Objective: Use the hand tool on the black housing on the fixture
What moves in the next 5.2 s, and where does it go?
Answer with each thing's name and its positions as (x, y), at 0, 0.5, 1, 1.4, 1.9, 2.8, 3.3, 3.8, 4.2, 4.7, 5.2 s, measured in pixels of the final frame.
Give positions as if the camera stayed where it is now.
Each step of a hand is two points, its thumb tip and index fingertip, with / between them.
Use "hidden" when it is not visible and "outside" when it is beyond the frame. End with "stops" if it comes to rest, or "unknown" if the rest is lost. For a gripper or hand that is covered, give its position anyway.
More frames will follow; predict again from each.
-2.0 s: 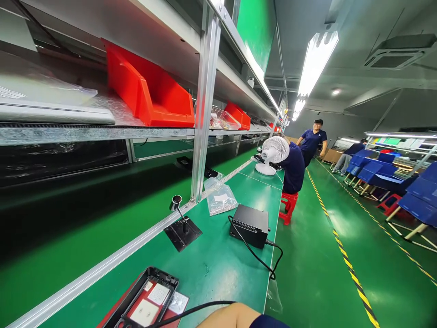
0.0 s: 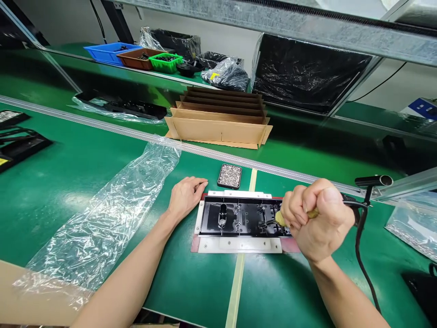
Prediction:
right hand: (324, 184)/(311, 212) (315, 185)/(305, 211) (317, 185)/(307, 210) (317, 185)/(307, 212) (324, 185)/(311, 212) (326, 183)/(316, 214) (322, 185)/(309, 214) (318, 187)/(305, 214) (318, 187)/(306, 215) (320, 188)/(309, 217) (322, 187)/(309, 217)

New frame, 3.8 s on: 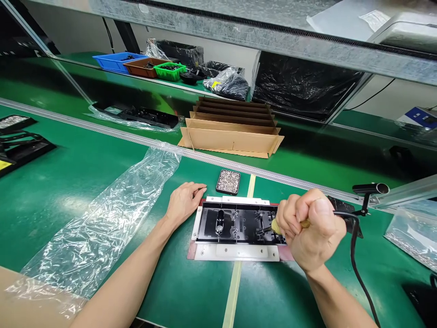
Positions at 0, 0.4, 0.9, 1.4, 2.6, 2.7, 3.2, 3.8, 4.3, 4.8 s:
right hand: (315, 194)/(303, 222) (315, 194)/(303, 222) (317, 195)/(307, 225) (319, 195)/(307, 224) (321, 196)/(309, 225) (319, 196)/(307, 225) (319, 195)/(308, 225) (319, 196)/(308, 224) (321, 194)/(312, 223) (325, 194)/(313, 224)

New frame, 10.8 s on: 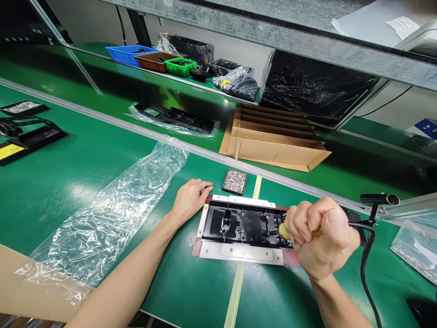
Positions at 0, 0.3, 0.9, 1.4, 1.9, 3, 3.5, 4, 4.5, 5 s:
yellow-handled corded soldering iron: (284, 231) (284, 230) (284, 230) (284, 230) (284, 230) (285, 229) (286, 230) (303, 219) (286, 212) (283, 212)
left hand: (210, 187)/(212, 186) (210, 187)/(212, 186) (211, 187)/(212, 186) (210, 186)/(213, 185) (232, 216)/(235, 209) (239, 223)/(238, 224) (238, 222)/(238, 224) (233, 222)/(235, 223) (230, 224)/(234, 224) (231, 225)/(235, 226)
right hand: (329, 203)/(316, 232) (329, 203)/(316, 232) (329, 204)/(316, 233) (328, 204)/(316, 232) (328, 202)/(316, 231) (328, 200)/(317, 229) (328, 206)/(321, 235) (369, 186)/(355, 217) (327, 181)/(319, 206) (321, 180)/(311, 206)

